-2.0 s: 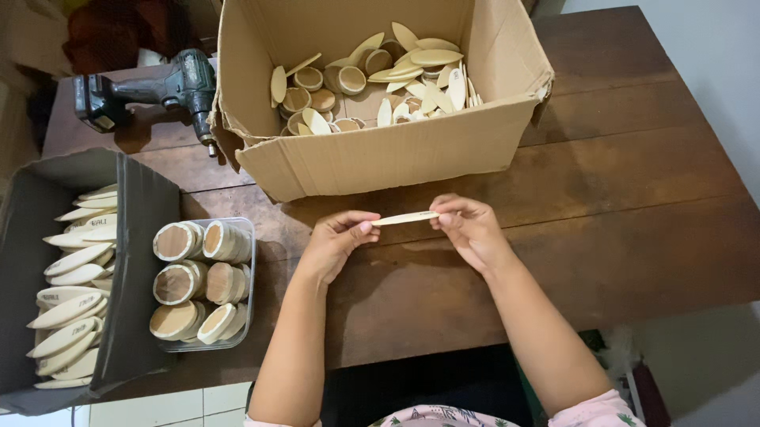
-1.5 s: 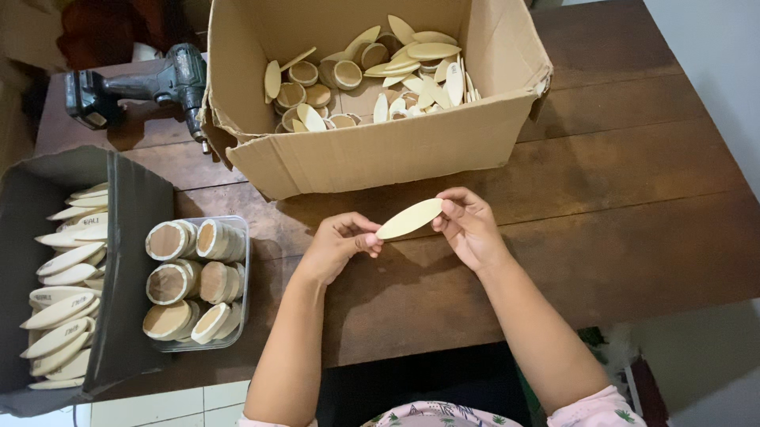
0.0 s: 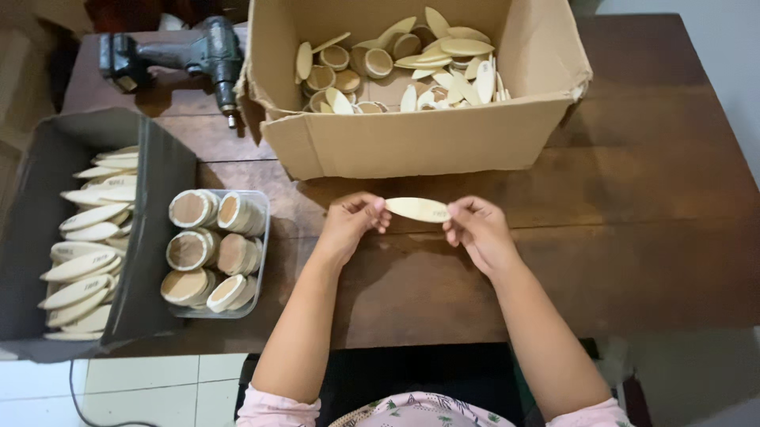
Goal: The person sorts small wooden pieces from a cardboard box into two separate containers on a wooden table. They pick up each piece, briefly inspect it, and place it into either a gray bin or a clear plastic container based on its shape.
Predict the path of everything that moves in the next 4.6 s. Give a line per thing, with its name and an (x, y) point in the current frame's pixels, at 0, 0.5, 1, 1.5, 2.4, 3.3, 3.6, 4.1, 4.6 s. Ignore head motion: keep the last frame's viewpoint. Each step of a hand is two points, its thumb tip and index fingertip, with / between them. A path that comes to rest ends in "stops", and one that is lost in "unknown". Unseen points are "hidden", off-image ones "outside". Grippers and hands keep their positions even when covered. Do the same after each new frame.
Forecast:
oval wooden surfboard piece: (417, 210) (393, 215) (147, 201) (103, 180) stops
oval wooden surfboard piece: hidden hidden hidden hidden hidden hidden (417, 61) (435, 133) (422, 214)
left hand: (383, 202)/(387, 207) (355, 202)/(358, 202) (65, 196)/(49, 182) (42, 190)/(19, 163) (406, 126)/(403, 128) (401, 110)/(399, 101) (401, 53)/(404, 46) (404, 139)/(418, 122) (395, 210)/(409, 203)
right hand: (452, 207)/(453, 208) (415, 226)/(411, 214) (145, 222)/(129, 190) (122, 190)/(104, 168) (427, 143)/(416, 137) (434, 91)/(430, 87) (439, 61)/(420, 55) (471, 129)/(453, 117) (452, 209)/(441, 200)

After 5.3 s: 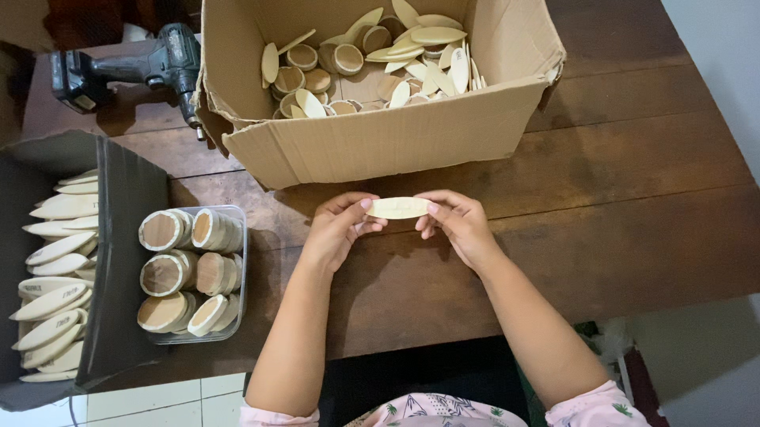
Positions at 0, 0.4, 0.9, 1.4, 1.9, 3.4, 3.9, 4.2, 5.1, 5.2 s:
oval wooden surfboard piece: (399, 208) (407, 212) (401, 205) (407, 203) (405, 206) (201, 242) (28, 235) stops
left hand: (369, 202)/(377, 197) (388, 226)/(390, 213) (373, 205)/(376, 199) (377, 208)/(381, 201) (372, 205)/(379, 202) (98, 264)/(97, 246) outside (84, 212)/(88, 198) (373, 73)/(369, 71) (369, 72)/(368, 72)
right hand: (427, 206)/(415, 195) (435, 195)/(425, 187) (434, 197)/(424, 187) (440, 194)/(430, 186) (439, 195)/(437, 204) (190, 265)/(190, 238) (80, 244)/(60, 239) (224, 278)/(221, 274) (407, 54)/(403, 55) (407, 63)/(401, 63)

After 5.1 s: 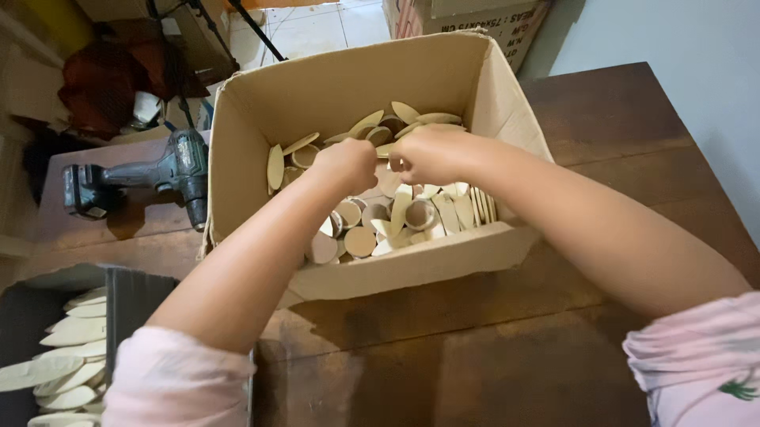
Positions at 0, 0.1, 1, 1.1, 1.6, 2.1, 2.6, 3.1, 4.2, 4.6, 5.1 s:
round wooden disc: hidden hidden hidden (395, 163) (411, 272) (404, 334) (402, 344) (401, 348) (400, 322) (404, 329) (404, 335)
left hand: (373, 181)/(369, 176) (369, 177)/(368, 174) (397, 175)/(393, 173) (383, 157)/(389, 153) (395, 258)/(397, 235) (389, 324)/(396, 310) (386, 330)/(393, 315) (397, 327)/(403, 314) (377, 317)/(388, 312) (385, 327)/(391, 314) (392, 332)/(398, 319)
right hand: (406, 178)/(402, 175) (407, 176)/(401, 173) (406, 174)/(402, 174) (403, 163)/(399, 154) (435, 270)/(418, 239) (422, 333)/(413, 313) (422, 344)/(415, 322) (408, 363)/(406, 318) (418, 326)/(415, 318) (421, 324)/(423, 326) (419, 332)/(422, 336)

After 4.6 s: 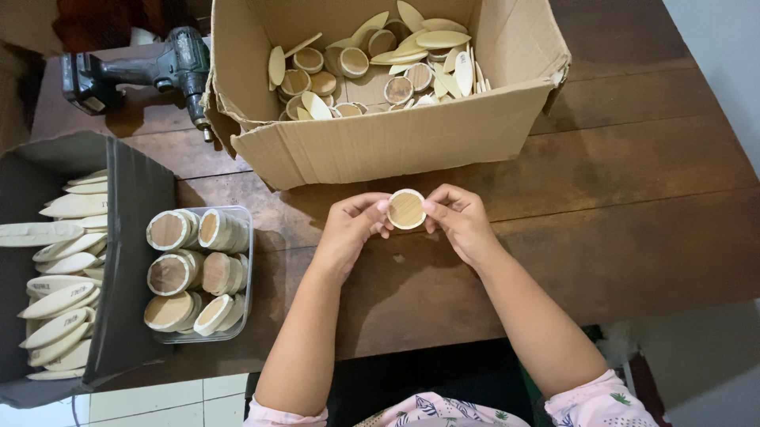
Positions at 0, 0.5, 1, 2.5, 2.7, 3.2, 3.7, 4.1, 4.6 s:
round wooden disc: (406, 209) (406, 213) (399, 216) (233, 273) (194, 282) (205, 276) (214, 273) stops
left hand: (387, 203)/(394, 196) (395, 207)/(401, 201) (388, 206)/(390, 197) (218, 282)/(206, 266) (178, 293)/(183, 278) (215, 292)/(197, 274) (242, 272)/(215, 255) (414, 234)/(421, 212) (402, 81)/(388, 80)
right hand: (423, 204)/(425, 207) (421, 208)/(424, 213) (413, 223)/(414, 221) (465, 251)/(457, 253) (460, 257)/(452, 262) (455, 258)/(447, 263) (449, 265)/(444, 266) (473, 247)/(455, 244) (407, 55)/(406, 57)

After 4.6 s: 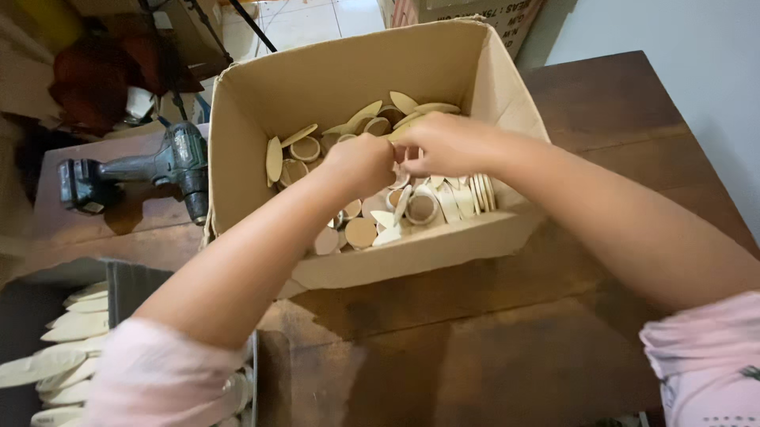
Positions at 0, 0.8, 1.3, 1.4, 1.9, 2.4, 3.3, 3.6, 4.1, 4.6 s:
round wooden disc with dark center: hidden hidden (387, 132) (395, 161) (409, 347) (403, 344) (408, 338) stops
left hand: (397, 179)/(383, 176) (385, 178)/(379, 176) (380, 128)/(379, 115) (380, 155)/(377, 131) (399, 339)/(402, 318) (389, 330)/(395, 312) (393, 330)/(404, 317) (393, 316)/(409, 330) (398, 321)/(409, 342) (394, 319)/(408, 333)
right hand: (402, 173)/(401, 171) (404, 178)/(401, 166) (403, 137)/(392, 110) (415, 157)/(406, 112) (421, 331)/(422, 308) (417, 337)/(417, 309) (427, 318)/(417, 310) (422, 315)/(423, 321) (423, 319)/(424, 330) (417, 335)/(416, 322)

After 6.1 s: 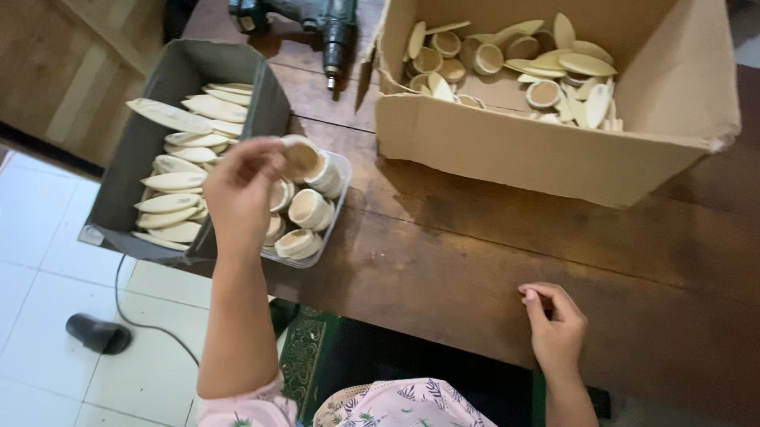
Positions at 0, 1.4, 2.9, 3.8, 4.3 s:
round wooden disc with dark center: (298, 159) (283, 152) stops
oval wooden surfboard piece: hidden hidden hidden (595, 91) (496, 226)
left hand: (279, 158)/(281, 147) (394, 192)/(387, 184) (510, 78)/(518, 74) (543, 85)/(549, 85) (464, 218)/(465, 218)
right hand: (530, 291)/(522, 289) (523, 290)/(516, 290) (553, 61)/(551, 67) (634, 97)/(624, 99) (529, 229)/(527, 227)

